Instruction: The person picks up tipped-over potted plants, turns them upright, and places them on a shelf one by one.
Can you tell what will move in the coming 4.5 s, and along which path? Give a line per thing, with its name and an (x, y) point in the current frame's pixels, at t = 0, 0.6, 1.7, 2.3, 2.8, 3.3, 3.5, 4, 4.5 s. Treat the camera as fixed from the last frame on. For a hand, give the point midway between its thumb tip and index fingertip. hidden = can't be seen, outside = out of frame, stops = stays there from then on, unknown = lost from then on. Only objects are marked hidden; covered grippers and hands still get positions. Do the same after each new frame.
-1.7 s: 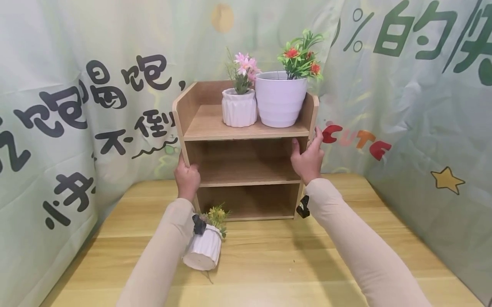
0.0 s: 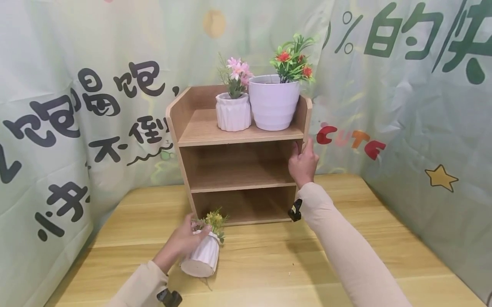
small white ribbed pot with yellow and pink flowers: (203, 253) (203, 252) (208, 252) (208, 247) (204, 241) (194, 229) (191, 224) (188, 209) (188, 195)
left hand: (204, 219) (205, 236) (214, 245) (214, 242) (209, 239) (197, 229) (194, 224) (190, 212) (190, 197)

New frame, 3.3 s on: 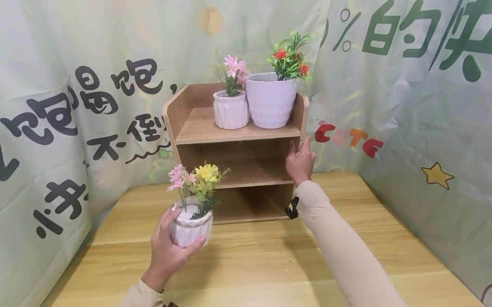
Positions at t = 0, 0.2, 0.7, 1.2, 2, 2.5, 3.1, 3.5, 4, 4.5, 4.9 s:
small white ribbed pot with yellow and pink flowers: (191, 227) (188, 221) (185, 207) (185, 192) (189, 180) (192, 172) (192, 162) (193, 152) (193, 140) (196, 129) (196, 125)
left hand: (194, 227) (191, 222) (187, 209) (187, 195) (191, 181) (195, 170) (194, 159) (195, 149) (197, 135) (202, 125) (202, 120)

